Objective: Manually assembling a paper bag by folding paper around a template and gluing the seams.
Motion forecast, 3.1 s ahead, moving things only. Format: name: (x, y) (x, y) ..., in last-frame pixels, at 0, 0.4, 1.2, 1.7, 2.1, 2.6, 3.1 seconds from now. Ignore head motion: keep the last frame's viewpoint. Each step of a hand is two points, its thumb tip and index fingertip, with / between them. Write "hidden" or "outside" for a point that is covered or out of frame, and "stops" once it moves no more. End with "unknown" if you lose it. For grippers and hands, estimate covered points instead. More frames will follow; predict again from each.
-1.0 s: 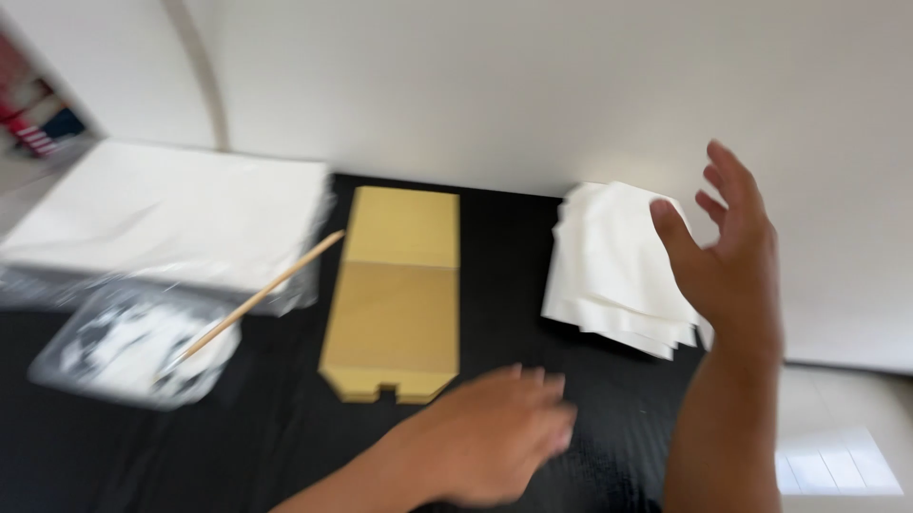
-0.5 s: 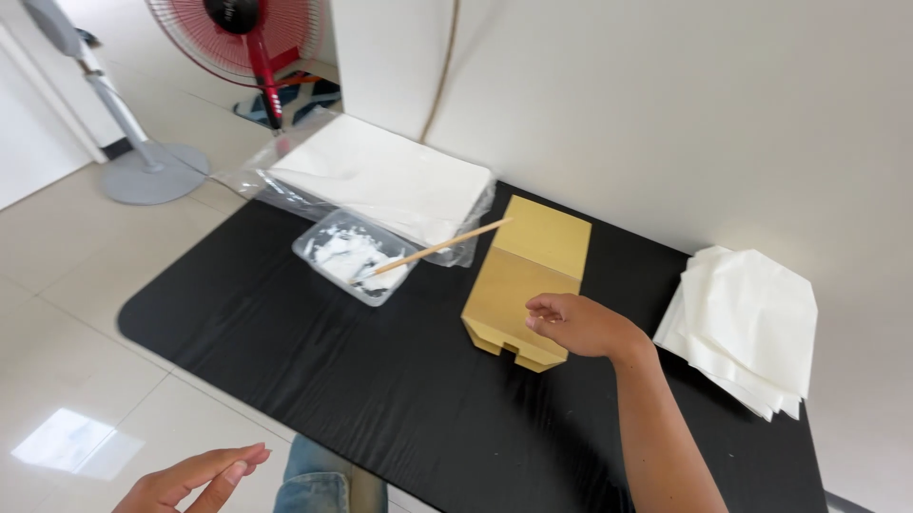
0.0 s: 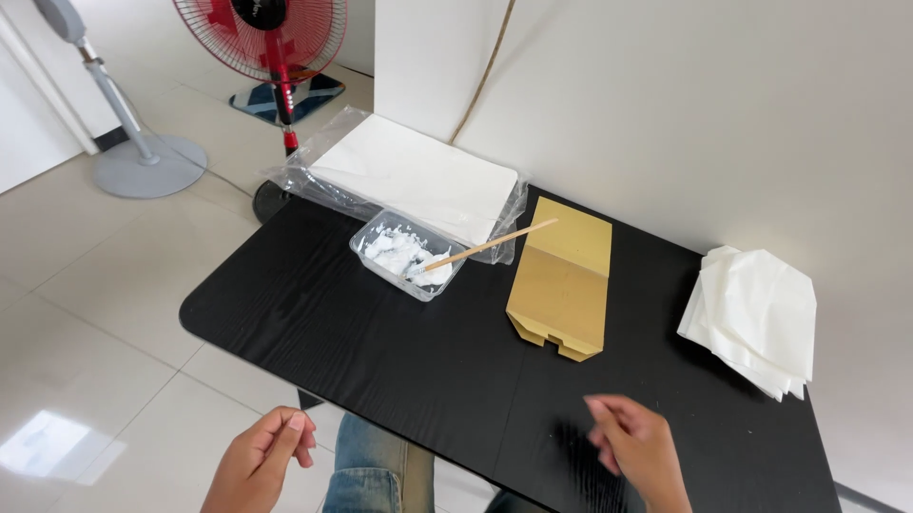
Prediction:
left hand: (294, 417)/(309, 446) (333, 378)/(354, 380) (382, 343)/(420, 332) (446, 323)/(401, 234) (436, 301)/(395, 222) (417, 314)/(367, 238) (405, 353)/(383, 343)
right hand: (593, 407)/(583, 403) (608, 422)/(613, 409) (543, 354)/(562, 322) (553, 285)/(546, 267) (494, 247)/(496, 238) (473, 252)/(461, 222) (487, 247)/(469, 232)

